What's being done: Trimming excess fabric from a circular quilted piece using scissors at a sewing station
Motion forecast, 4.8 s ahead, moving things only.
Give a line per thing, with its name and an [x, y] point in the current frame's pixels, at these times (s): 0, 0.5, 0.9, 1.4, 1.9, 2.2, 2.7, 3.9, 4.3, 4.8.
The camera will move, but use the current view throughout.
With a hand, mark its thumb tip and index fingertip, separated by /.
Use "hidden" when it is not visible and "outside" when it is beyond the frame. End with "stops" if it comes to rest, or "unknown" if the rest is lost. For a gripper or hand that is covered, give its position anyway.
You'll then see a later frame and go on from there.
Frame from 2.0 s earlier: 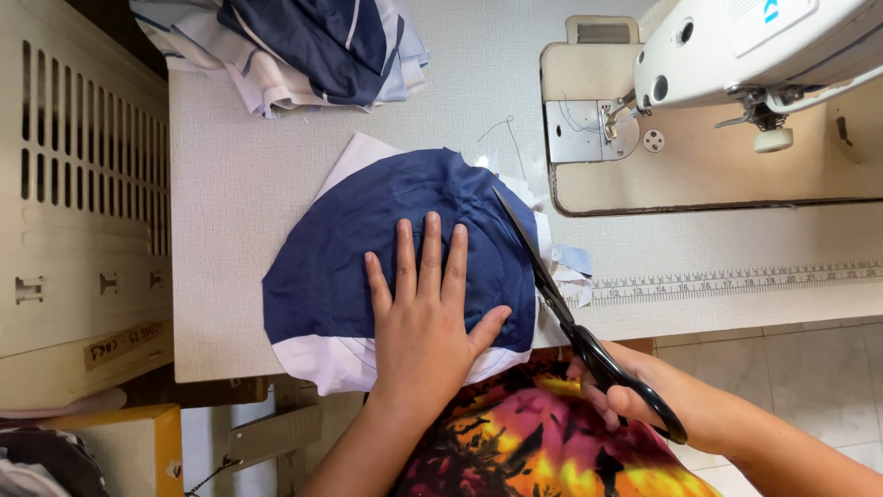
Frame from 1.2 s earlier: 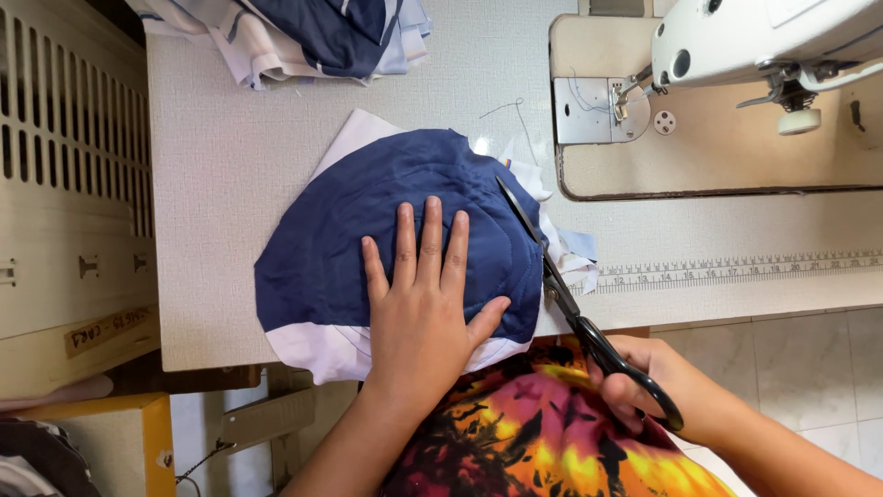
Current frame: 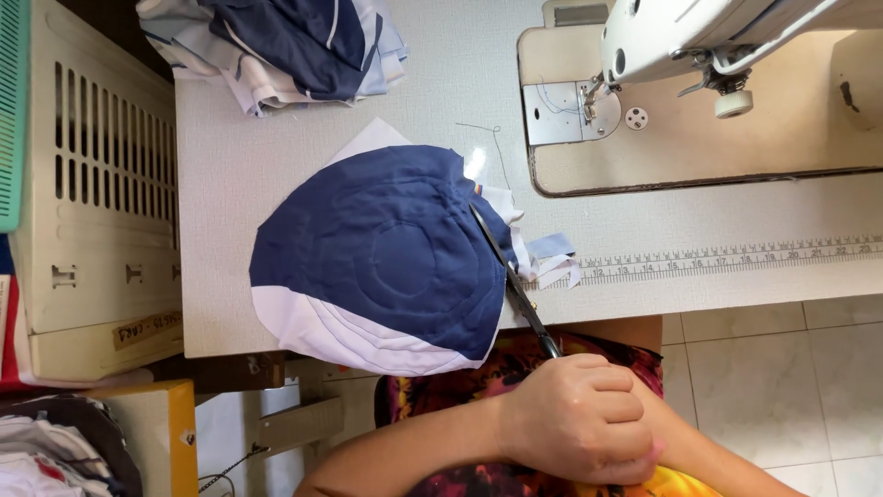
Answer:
black tailor scissors: [533, 315] [545, 303] [547, 318] [551, 313] [542, 301] [542, 306] [639, 349] [598, 338] [611, 340] [596, 323]
navy and white circular quilted fabric piece: [384, 257] [384, 257] [387, 260] [379, 260] [380, 252] [380, 252] [380, 252] [405, 253] stops
left hand: [669, 457]/[616, 448] [674, 471]/[677, 413] [432, 279]/[388, 220] [431, 279]/[388, 222] [432, 278]/[388, 221] [430, 275]/[385, 219] [488, 219]/[517, 187] [520, 211]/[521, 208] [522, 204]/[524, 202] [528, 211]/[528, 209]
right hand: [613, 405]/[587, 389] [618, 391]/[581, 375] [615, 416]/[543, 377] [603, 388]/[569, 382] [577, 372]/[570, 375] [595, 383]/[564, 384] [703, 454]/[669, 412] [629, 443]/[647, 413] [660, 452]/[656, 418] [637, 408]/[640, 401]

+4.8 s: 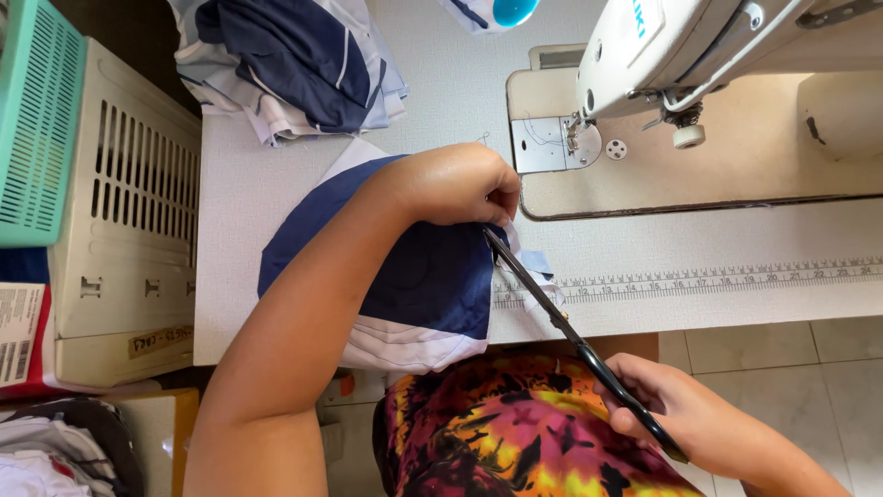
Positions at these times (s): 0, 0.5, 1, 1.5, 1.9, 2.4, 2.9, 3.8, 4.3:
black tailor scissors: [570, 331] [553, 304] [544, 295] [540, 291] [538, 288] [554, 302] [541, 300] [534, 312] [531, 308]
navy and white circular quilted fabric piece: [386, 262] [389, 259] [378, 257] [372, 265] [364, 267] [356, 267] [351, 265] [332, 261] [337, 255]
left hand: [502, 224]/[503, 223] [500, 219]/[508, 220] [472, 183]/[471, 158] [449, 292]/[400, 220] [443, 297]/[399, 221] [427, 305]/[398, 220] [421, 303]/[399, 221] [449, 279]/[440, 281] [452, 295]/[446, 296]
right hand: [605, 410]/[612, 408] [555, 394]/[597, 366] [545, 382]/[582, 363] [537, 379]/[579, 343] [536, 374]/[581, 349] [573, 391]/[599, 364] [547, 389]/[588, 357] [540, 401]/[570, 367] [529, 397]/[565, 358]

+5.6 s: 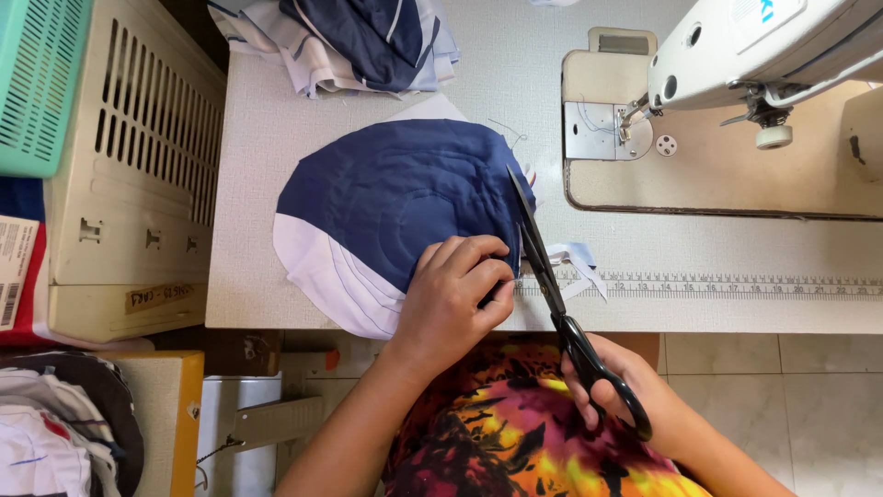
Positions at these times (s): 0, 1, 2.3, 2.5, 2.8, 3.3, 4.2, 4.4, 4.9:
black tailor scissors: [555, 301] [551, 302] [574, 304] [582, 306] [605, 316] [580, 318] [560, 301] [565, 304] [564, 295]
navy and white circular quilted fabric piece: [400, 221] [406, 219] [430, 217] [431, 218] [431, 214] [428, 222] [427, 217] [426, 216] [435, 218]
left hand: [506, 281]/[505, 280] [510, 284]/[507, 285] [521, 305]/[515, 309] [520, 302]/[513, 307] [493, 293]/[490, 292] [533, 259]/[515, 233] [529, 262]/[522, 224] [529, 265]/[520, 225] [531, 283]/[527, 241]
right hand: [597, 386]/[569, 379] [580, 376]/[568, 380] [601, 376]/[600, 383] [609, 384]/[609, 389] [673, 397]/[614, 399] [635, 400]/[610, 409] [585, 368]/[579, 380] [595, 377]/[583, 384] [594, 359]/[578, 369]

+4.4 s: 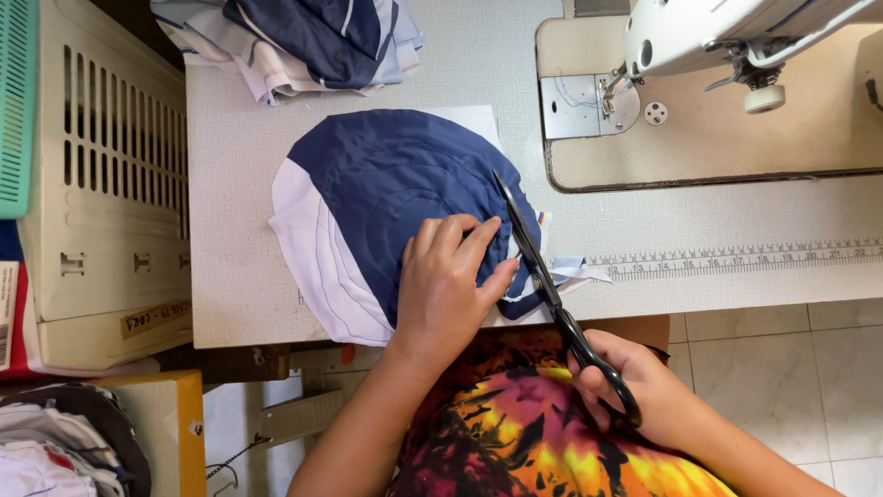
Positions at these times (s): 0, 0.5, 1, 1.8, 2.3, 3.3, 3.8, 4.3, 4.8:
black tailor scissors: [553, 298] [551, 289] [554, 294] [559, 294] [561, 287] [555, 280] [551, 276] [557, 282] [554, 272]
navy and white circular quilted fabric piece: [397, 221] [407, 223] [410, 221] [415, 217] [415, 215] [408, 216] [405, 216] [404, 222] [404, 223]
left hand: [510, 262]/[496, 222] [513, 281]/[505, 238] [508, 288]/[504, 243] [500, 307]/[501, 267] [471, 271]/[450, 201] [466, 278]/[450, 203] [465, 281]/[451, 205] [458, 295]/[457, 214] [456, 300]/[458, 219]
right hand: [586, 374]/[578, 378] [584, 356]/[572, 363] [585, 366]/[581, 373] [594, 362]/[589, 372] [603, 356]/[590, 366] [596, 343]/[577, 355] [578, 334]/[584, 357] [607, 347]/[582, 362] [593, 334]/[590, 354]

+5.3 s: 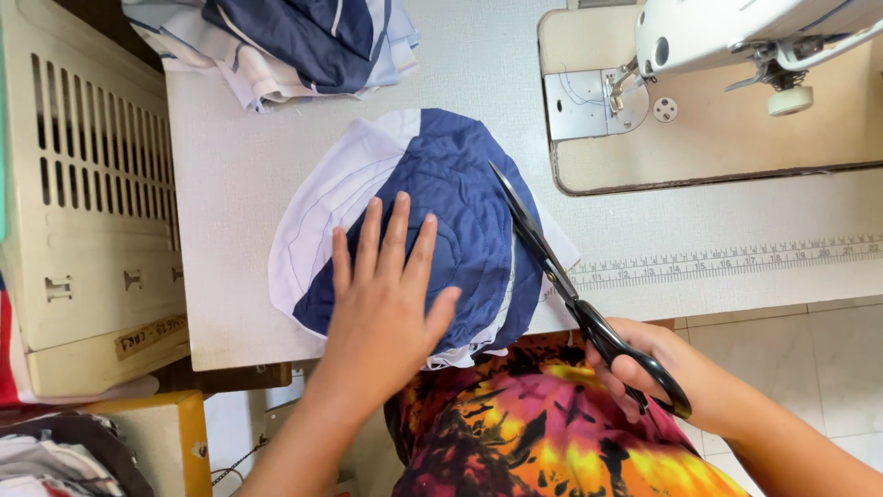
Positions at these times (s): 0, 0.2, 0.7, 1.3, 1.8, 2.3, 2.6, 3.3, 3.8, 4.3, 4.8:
black tailor scissors: [570, 293] [560, 279] [568, 278] [572, 281] [578, 277] [568, 287] [561, 282] [575, 308] [578, 306] [573, 316] [567, 291]
navy and white circular quilted fabric piece: [403, 235] [400, 234] [399, 230] [400, 219] [400, 216] [398, 215] [401, 225] [408, 231] [415, 235] stops
left hand: [455, 295]/[433, 220] [475, 302]/[434, 216] [460, 309]/[441, 216] [474, 264]/[443, 171] [458, 277]/[447, 180] [471, 253]/[443, 159] [471, 273]/[455, 175] [459, 296]/[466, 194] [456, 317]/[480, 216] [521, 284]/[492, 249] [514, 292]/[489, 273]
right hand: [618, 364]/[596, 369] [604, 342]/[584, 353] [613, 344]/[604, 358] [618, 351]/[596, 359] [615, 343]/[623, 356] [618, 355]/[593, 362] [606, 345]/[586, 356] [634, 383]/[601, 388] [615, 381]/[616, 388] [630, 393]/[605, 396] [611, 364]/[603, 372]

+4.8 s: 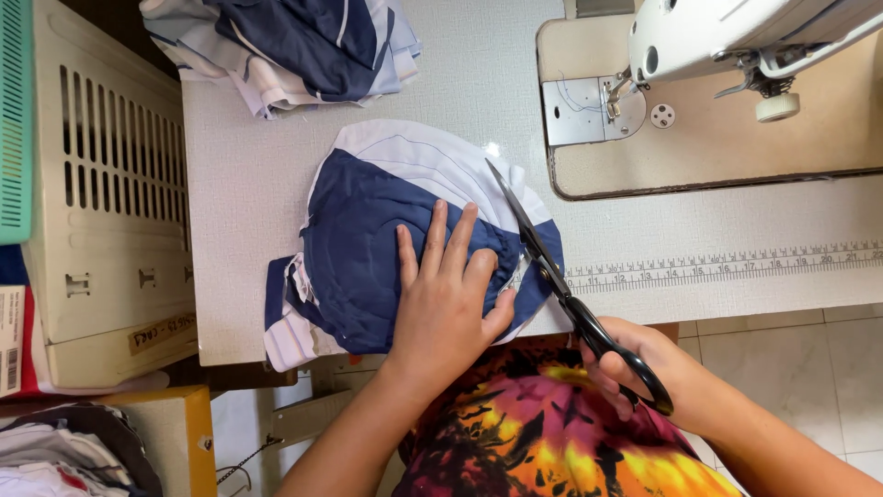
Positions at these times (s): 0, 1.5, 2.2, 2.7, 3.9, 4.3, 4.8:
black tailor scissors: [563, 290] [570, 299] [573, 309] [627, 339] [660, 345] [601, 328] [565, 340]
navy and white circular quilted fabric piece: [417, 235] [416, 236] [416, 233] [419, 231] [422, 221] [421, 216] [449, 210]
left hand: [510, 291]/[486, 272] [487, 310]/[473, 308] [510, 325]/[489, 275] [513, 264]/[508, 239] [409, 262]/[387, 210] [304, 256]/[278, 203] [358, 281]/[345, 272]
right hand: [604, 361]/[598, 371] [608, 375]/[619, 384] [627, 387]/[604, 393] [711, 429]/[663, 428] [759, 428]/[680, 418] [692, 416]/[626, 400] [654, 419]/[605, 404]

